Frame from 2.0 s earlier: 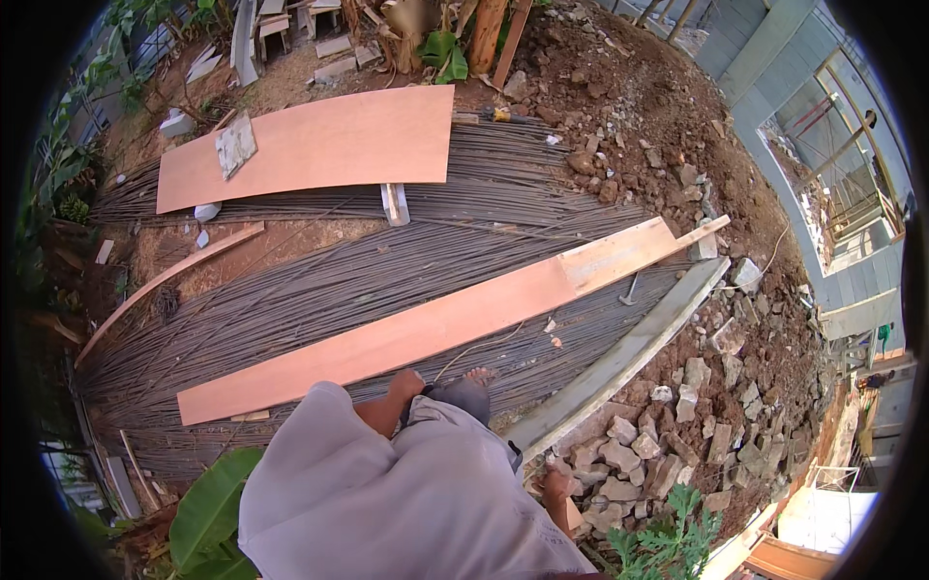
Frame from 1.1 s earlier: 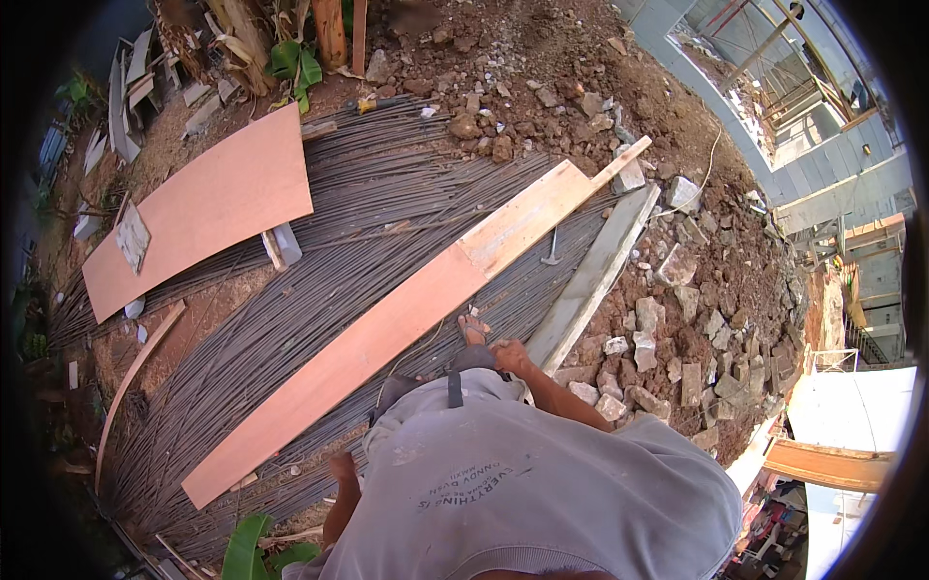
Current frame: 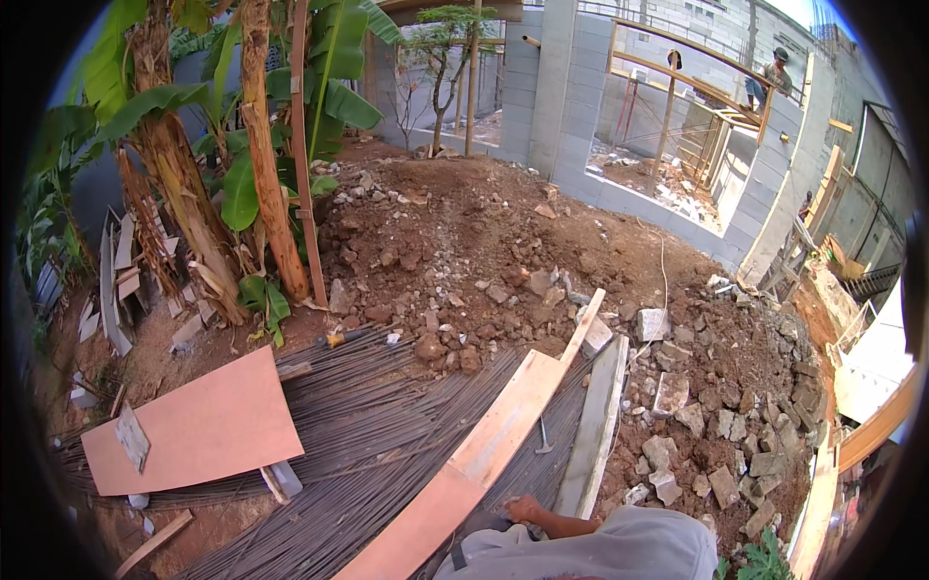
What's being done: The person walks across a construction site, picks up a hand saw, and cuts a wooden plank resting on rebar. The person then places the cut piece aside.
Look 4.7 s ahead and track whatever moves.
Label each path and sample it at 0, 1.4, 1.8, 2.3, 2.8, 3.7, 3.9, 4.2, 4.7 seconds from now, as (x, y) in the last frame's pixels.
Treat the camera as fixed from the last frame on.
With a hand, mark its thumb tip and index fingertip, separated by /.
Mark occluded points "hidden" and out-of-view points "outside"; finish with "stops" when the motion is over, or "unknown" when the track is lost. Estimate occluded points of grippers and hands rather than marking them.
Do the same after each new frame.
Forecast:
long pink plywood plank with batten: (428, 519) (428, 519) (428, 519) (428, 519) (428, 519) outside outside outside outside
left hand: (418, 544)/(420, 547) outside (424, 578)/outside outside outside outside stops
right hand: (506, 515)/(505, 512) (514, 503)/(520, 512) (523, 482)/(528, 487) (505, 482)/(509, 486) (505, 487)/(511, 490) (478, 499)/(475, 505) (464, 505)/(474, 505) (470, 498)/(475, 502) (449, 493)/(456, 499)

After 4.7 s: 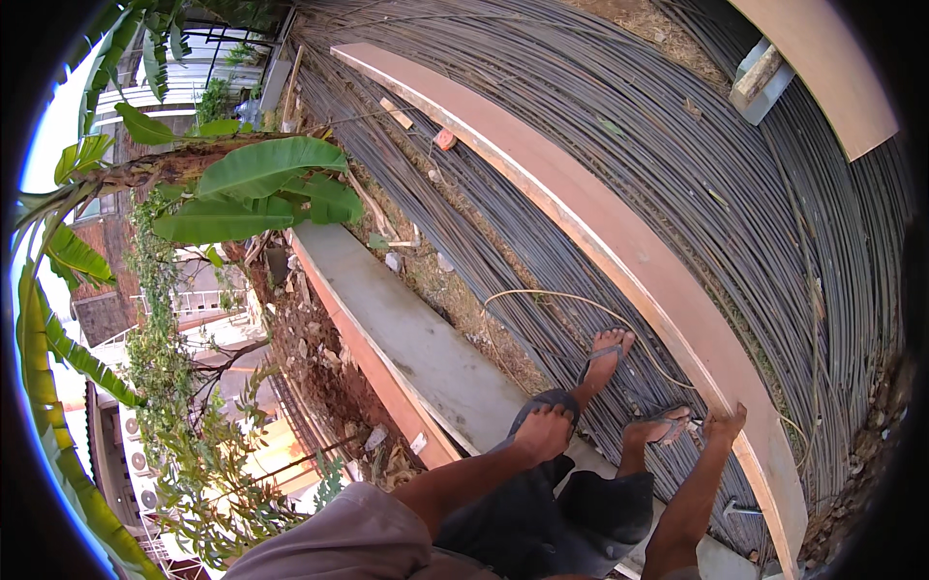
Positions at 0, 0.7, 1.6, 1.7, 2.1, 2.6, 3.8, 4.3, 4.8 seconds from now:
long pink plywood plank with batten: (598, 225) (633, 254) (646, 258) (659, 271) (700, 338) (684, 310) (620, 257) (637, 301) (686, 359)
left hand: (567, 429)/(562, 420) (565, 427)/(559, 417) (571, 428)/(565, 417) (572, 421)/(564, 411) (567, 418)/(559, 405) (568, 424)/(558, 412) (573, 440)/(564, 422) (573, 430)/(562, 414) (581, 419)/(573, 404)
right hand: (744, 399)/(731, 399) (750, 393)/(738, 390) (758, 392)/(749, 379) (755, 398)/(749, 380) (751, 389)/(742, 384) (760, 385)/(750, 384) (744, 405)/(739, 402) (735, 434)/(719, 421) (710, 433)/(714, 432)

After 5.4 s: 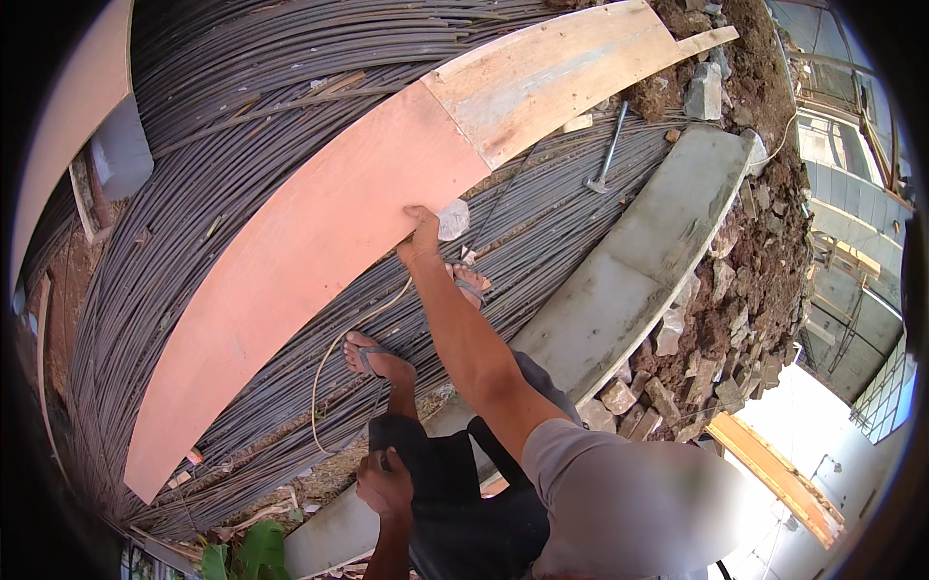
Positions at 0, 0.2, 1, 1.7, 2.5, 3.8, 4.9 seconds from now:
long pink plywood plank with batten: (334, 217) (336, 230) (316, 210) stops
left hand: (392, 452)/(386, 458) (397, 451)/(391, 458) (422, 444)/(412, 452) (409, 439)/(397, 451) (430, 437)/(421, 449) (461, 424)/(462, 428) (466, 423)/(468, 426)
right hand: (407, 205)/(405, 196) (418, 197)/(414, 208) (422, 252)/(443, 249) (508, 435)/(527, 407) (527, 412)/(542, 382) (543, 365)/(545, 330) (538, 368)/(542, 328)

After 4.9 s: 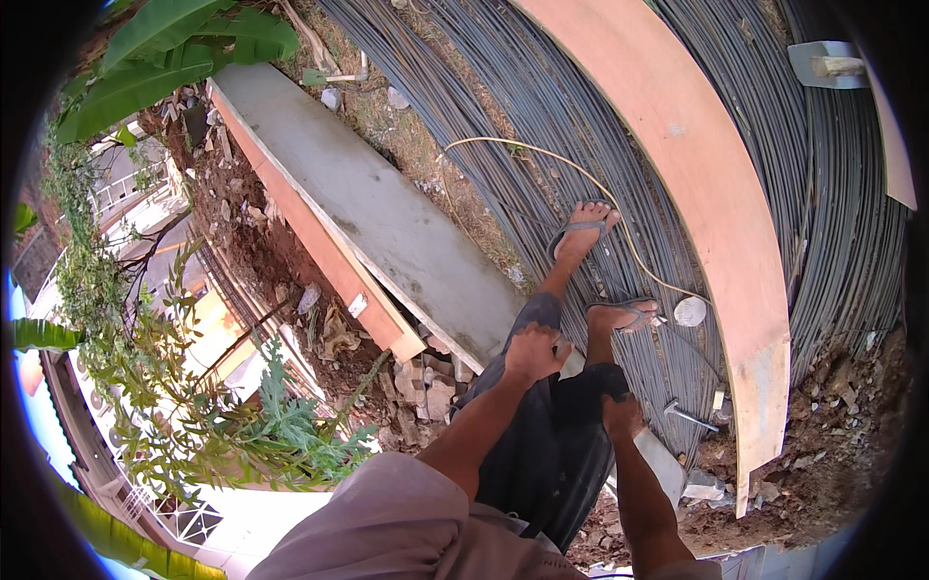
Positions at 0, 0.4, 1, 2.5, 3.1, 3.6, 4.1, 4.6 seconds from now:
grey cement-stained board: (450, 283) (450, 283) (450, 283) (450, 283) (460, 264) (461, 248) (430, 245) (432, 282)
left hand: (569, 348)/(555, 343) (565, 341)/(551, 334) (564, 338)/(548, 332) (558, 351)/(561, 346) (505, 354)/(504, 350) (460, 306)/(451, 300) (471, 289)/(464, 276) (515, 373)/(511, 359)
right hand: (604, 399)/(628, 396) (601, 398)/(624, 395) (601, 397)/(624, 395) (684, 359)/(696, 357) (662, 449)/(685, 435) (623, 439)/(673, 430) (614, 303)/(641, 273) (660, 424)/(669, 415)

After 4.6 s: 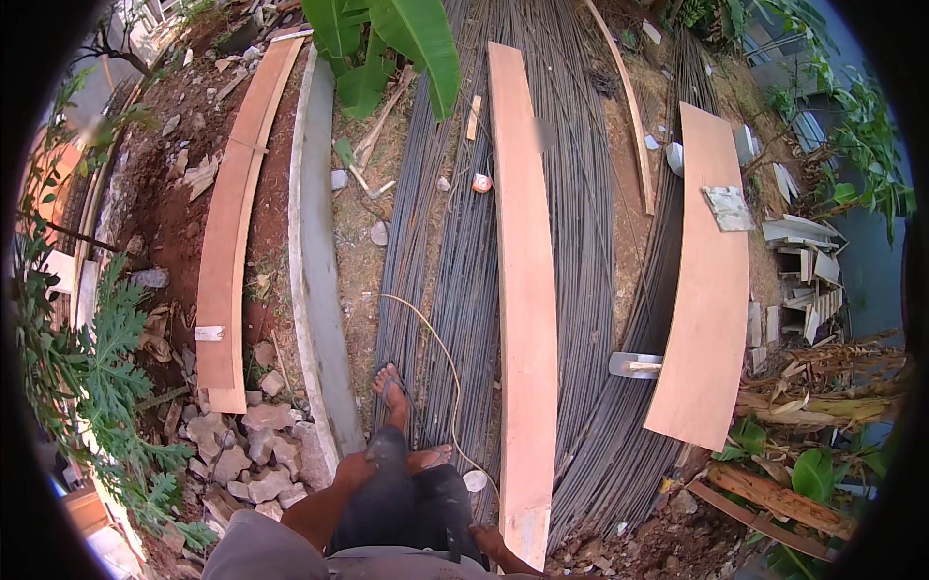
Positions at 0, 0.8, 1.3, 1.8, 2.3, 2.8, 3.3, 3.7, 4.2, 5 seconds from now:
grey cement-stained board: (327, 370) (317, 465) (317, 465) (317, 465) (317, 465) (294, 458) (316, 529) (324, 469) stops
left hand: (375, 462)/(367, 453) (417, 451)/(406, 431) (302, 485)/(248, 472) unknown
right hand: (467, 528)/(470, 527) (535, 492)/(536, 490) (483, 399)/(483, 390) (492, 406)/(493, 411) (500, 401)/(498, 401) (500, 405)/(499, 406) (496, 421)/(494, 419) (517, 445)/(514, 444) (518, 459)/(515, 458) (517, 459)/(514, 458)

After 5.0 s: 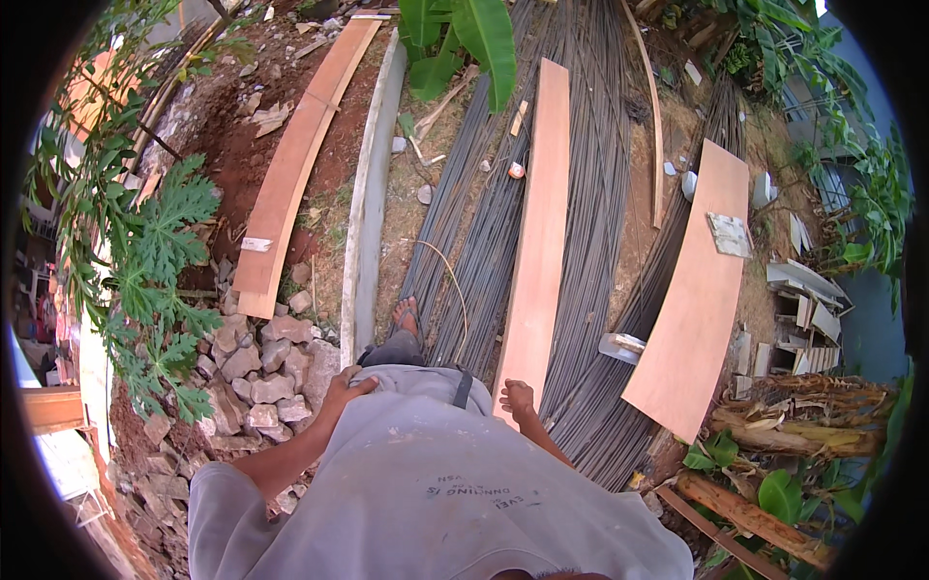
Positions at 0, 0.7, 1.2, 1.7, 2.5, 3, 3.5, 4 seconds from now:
right hand: (506, 383)/(504, 383) (504, 391)/(499, 389) (505, 389)/(502, 387) (467, 302)/(475, 291) (424, 285)/(444, 265) (421, 293)/(440, 274) (414, 295)/(437, 273) (415, 302)/(439, 282)

